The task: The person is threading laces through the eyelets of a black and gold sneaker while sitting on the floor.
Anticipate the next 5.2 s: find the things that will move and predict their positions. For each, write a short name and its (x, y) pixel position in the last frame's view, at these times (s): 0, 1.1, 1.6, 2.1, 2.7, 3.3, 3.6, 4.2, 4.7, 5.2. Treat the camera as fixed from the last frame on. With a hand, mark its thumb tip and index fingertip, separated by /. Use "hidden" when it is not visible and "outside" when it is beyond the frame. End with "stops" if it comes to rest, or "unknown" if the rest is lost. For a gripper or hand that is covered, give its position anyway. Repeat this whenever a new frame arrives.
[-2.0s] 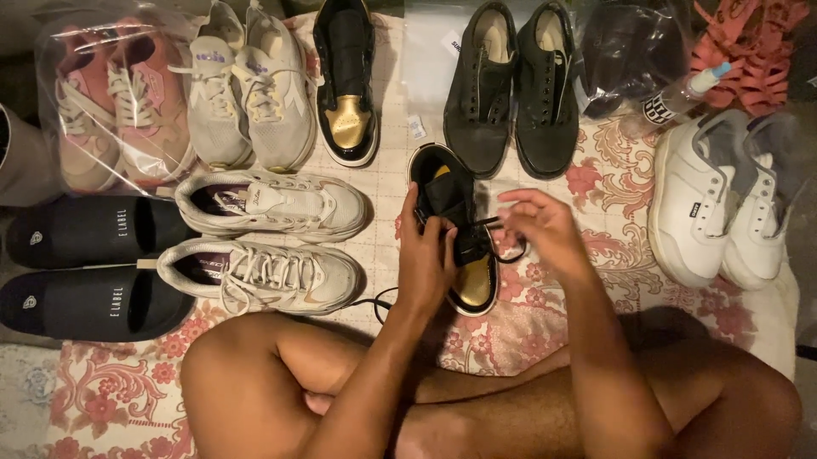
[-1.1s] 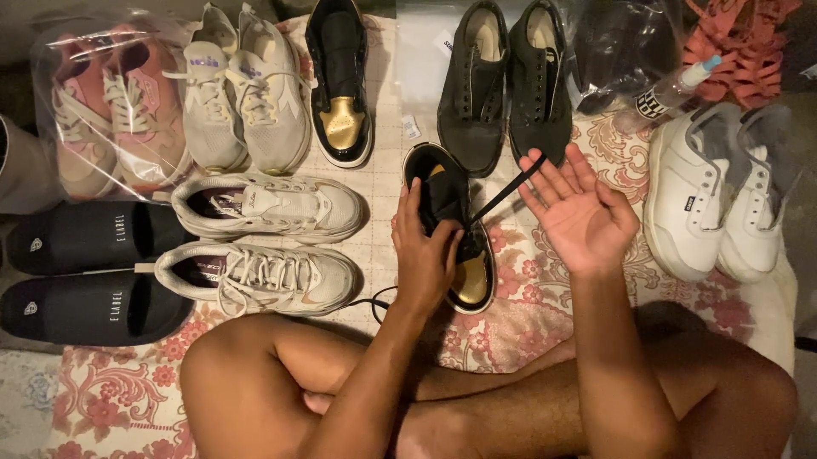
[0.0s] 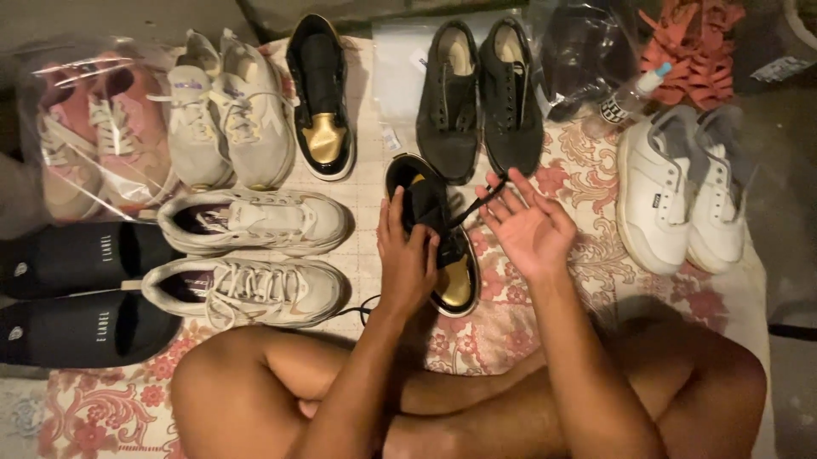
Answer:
black shoelace: (467, 214) (468, 221) (462, 226) (455, 231) (448, 239) (452, 239) (453, 237) (462, 226) stops
left hand: (436, 235)/(432, 239) (427, 232)/(426, 234) (402, 227)/(400, 222) (399, 230)/(388, 221) (440, 233)/(438, 232) (440, 233)/(437, 233) (442, 230)/(439, 231) (435, 242)/(438, 241) (421, 257)/(429, 241) (432, 249)/(434, 242)
right hand: (538, 196)/(514, 169) (565, 199)/(534, 164) (552, 197)/(520, 174) (530, 197)/(498, 184) (456, 237)/(453, 231) (460, 233)/(457, 235) (467, 231)/(463, 234) (534, 203)/(510, 174) (552, 203)/(518, 167) (557, 206)/(515, 166)

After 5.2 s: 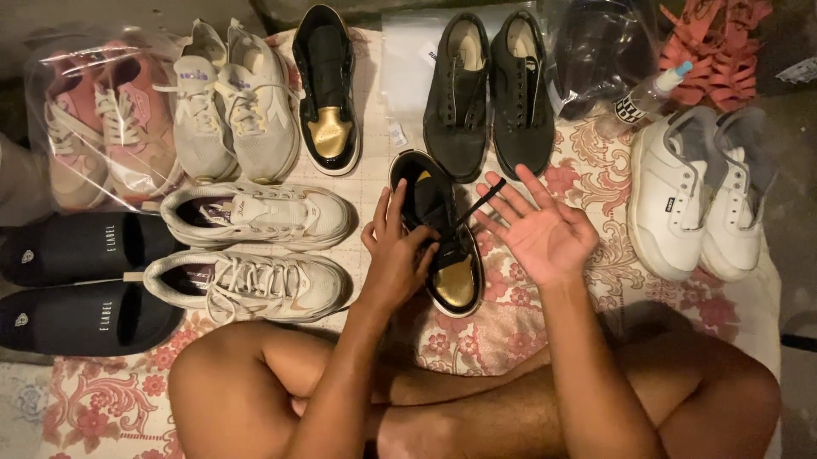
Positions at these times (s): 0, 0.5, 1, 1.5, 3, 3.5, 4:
left hand: (434, 247)/(437, 240) (411, 247)/(414, 248) (430, 250)/(428, 244) (431, 251)/(430, 248) (453, 234)/(449, 228) (443, 227)/(439, 225) (442, 228)/(437, 230)
right hand: (565, 206)/(523, 164) (570, 208)/(525, 165) (554, 216)/(515, 164) (557, 218)/(514, 163) (511, 208)/(511, 189) stops

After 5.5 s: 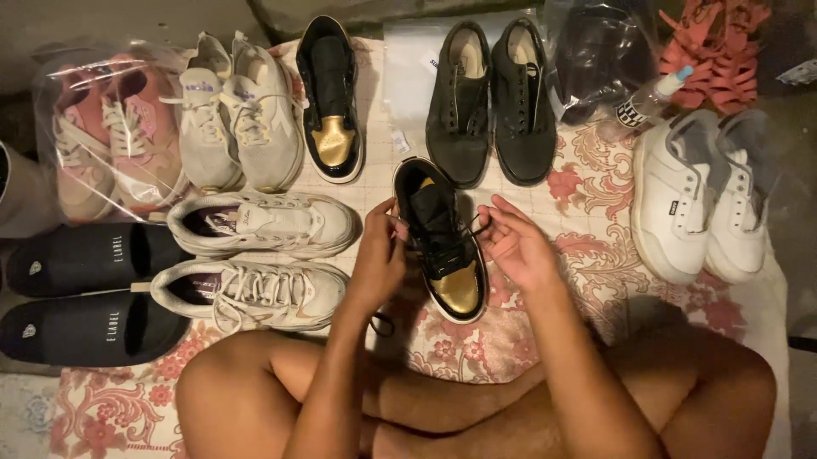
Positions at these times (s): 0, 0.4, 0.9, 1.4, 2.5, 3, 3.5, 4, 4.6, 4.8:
left hand: (402, 233)/(402, 228) (374, 224)/(378, 224) (440, 237)/(441, 224) (441, 237)/(441, 236) (424, 238)/(422, 238) (397, 226)/(396, 228) (374, 221)/(383, 226) (363, 221)/(375, 219) (419, 220)/(409, 211) (434, 236)/(432, 223)
right hand: (495, 213)/(494, 198) (473, 223)/(472, 212) (465, 242)/(459, 227) (463, 242)/(458, 229) (463, 244)/(461, 235) (459, 234)/(459, 225) (460, 241)/(457, 223) (455, 243)/(456, 224) stops

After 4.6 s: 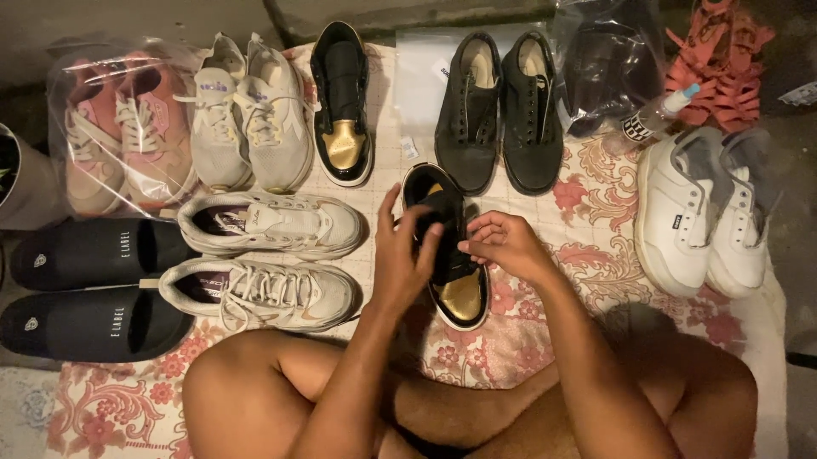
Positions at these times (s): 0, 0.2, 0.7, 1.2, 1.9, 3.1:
black shoelace: (449, 254) (454, 255) (456, 255) (454, 253) (420, 259) (462, 268)
left hand: (438, 226)/(428, 216) (451, 242)/(449, 229) (453, 240)/(445, 243) (453, 243)/(438, 247) (468, 288)/(462, 279) (426, 256)/(419, 251)
right hand: (466, 249)/(470, 233) (467, 249)/(470, 232) (469, 251)/(470, 234) (464, 240)/(472, 236) (461, 260)/(470, 272) (485, 241)/(481, 245)

